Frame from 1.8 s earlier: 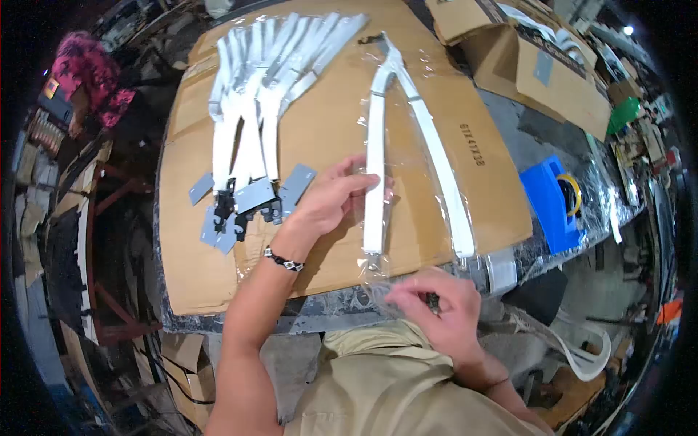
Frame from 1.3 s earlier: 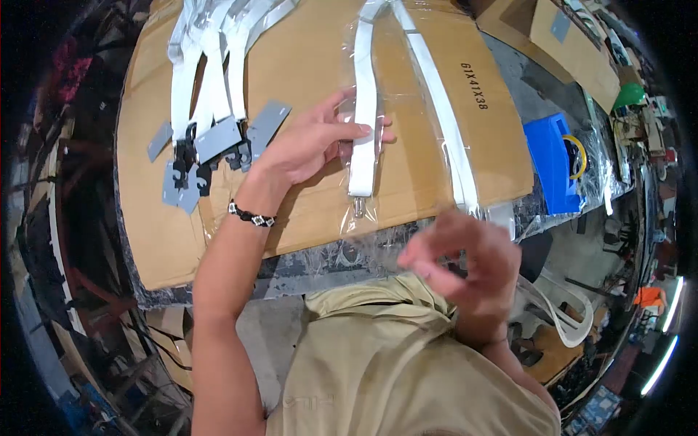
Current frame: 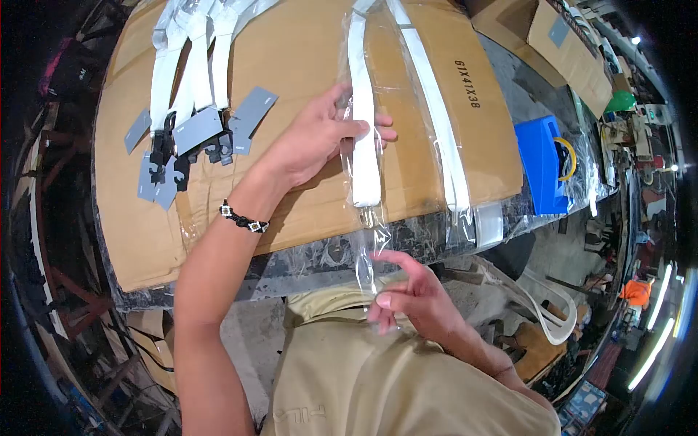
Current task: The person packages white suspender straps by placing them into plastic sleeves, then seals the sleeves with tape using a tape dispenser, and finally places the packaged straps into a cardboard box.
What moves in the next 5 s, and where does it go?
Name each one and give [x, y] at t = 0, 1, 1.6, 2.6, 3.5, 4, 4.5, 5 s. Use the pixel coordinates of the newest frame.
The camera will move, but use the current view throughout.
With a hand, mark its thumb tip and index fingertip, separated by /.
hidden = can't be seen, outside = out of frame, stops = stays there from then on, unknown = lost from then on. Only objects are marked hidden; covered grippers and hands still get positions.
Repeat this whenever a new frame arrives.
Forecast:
white suspenders in clear plastic sleeves: [363, 104] [376, 102] [373, 96] [380, 70] [393, 67] [391, 70] [376, 84] [378, 85]
piece of clear tape: hidden hidden hidden hidden hidden [569, 208] [524, 173] [385, 103]
left hand: [369, 125]/[371, 89] [379, 124]/[379, 98] [385, 130]/[387, 100] [377, 134]/[379, 123] [382, 138]/[385, 118] [382, 135]/[384, 114] [377, 138]/[381, 115] [384, 137]/[388, 109]
right hand: [385, 295]/[378, 259] [387, 136]/[390, 135] [386, 121]/[385, 126] [546, 164]/[542, 160] [579, 201]/[571, 196] [572, 214]/[567, 211] [571, 210]/[566, 201] [417, 113]/[387, 106]

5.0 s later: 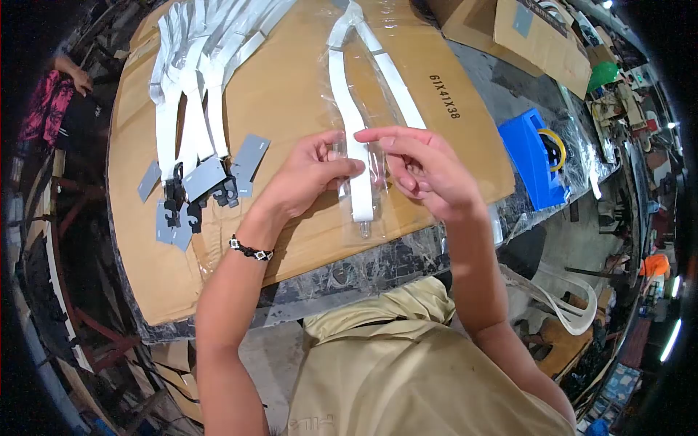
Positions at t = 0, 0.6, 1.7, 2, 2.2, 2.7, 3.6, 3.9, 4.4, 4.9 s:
white suspenders in clear plastic sleeves: [351, 120] [351, 119] [341, 109] [342, 109] [338, 98] [337, 94] [327, 101] [317, 115] [427, 118] [425, 134]
left hand: [364, 167]/[367, 139] [358, 168]/[362, 142] [355, 165]/[361, 134] [361, 162]/[362, 131] [357, 162]/[364, 133] [350, 138]/[362, 137] [331, 128]/[333, 140] [315, 146]/[295, 171] [427, 167]/[406, 187] [440, 172]/[440, 171]
right hand: [387, 140]/[362, 138] [375, 137]/[362, 136] [350, 129]/[361, 95] [353, 148]/[360, 101] [350, 137]/[366, 95] [347, 114]/[355, 88] [397, 128]/[401, 105] [464, 202]/[483, 185] [466, 196]/[467, 166] [460, 306]/[473, 255]

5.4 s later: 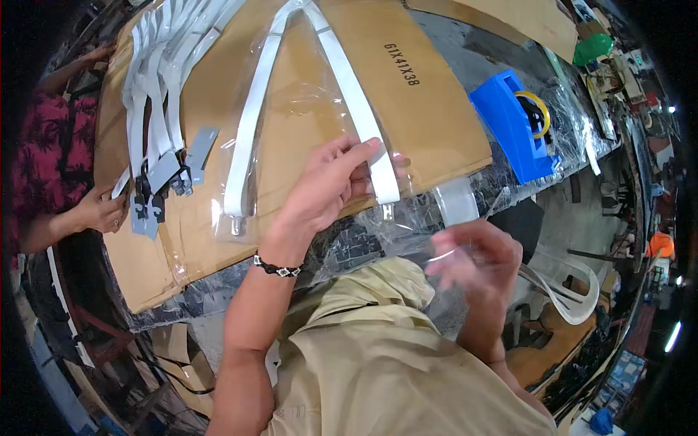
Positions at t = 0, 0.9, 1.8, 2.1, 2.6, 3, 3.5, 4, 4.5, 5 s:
white suspenders in clear plastic sleeves: [360, 112] [355, 105] [359, 87] [341, 89] [338, 90] [341, 84] [367, 86] [368, 94] [359, 99] [355, 102]
piece of clear tape: hidden hidden hidden hidden hidden hidden hidden [557, 167] [553, 176] [386, 114]
left hand: [374, 142]/[386, 144] [377, 159]/[380, 142] [381, 159]/[384, 146] [378, 164]/[383, 139] [376, 164]/[381, 142] [378, 164]/[384, 145] [382, 159]/[383, 145] [372, 159]/[375, 146] [379, 159]/[385, 147] [380, 160]/[384, 141]
right hand: [439, 252]/[437, 238] [409, 170]/[419, 177] [563, 155]/[557, 150] [562, 149]/[552, 146] [569, 148]/[558, 144] [569, 156]/[559, 148] [566, 167]/[558, 160] [563, 172]/[557, 165] [560, 183]/[553, 175] [422, 127]/[392, 123]

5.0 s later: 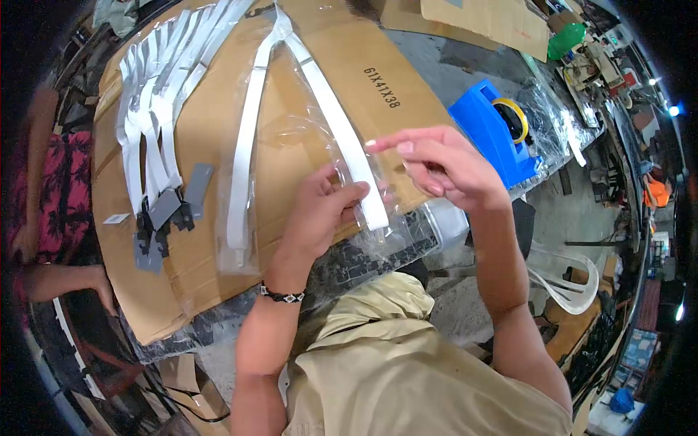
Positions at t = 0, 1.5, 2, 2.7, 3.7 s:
white suspenders in clear plastic sleeves: [341, 133] [333, 122] [336, 119] [322, 112] [326, 113]
left hand: [369, 186]/[371, 166] [366, 187]/[368, 163] [366, 189]/[369, 162] [364, 186]/[364, 160] [251, 166]/[244, 164]
right hand: [404, 153]/[376, 151] [357, 158]/[359, 126] [350, 135]/[353, 111] [345, 145]/[346, 109] [369, 135]/[367, 120]

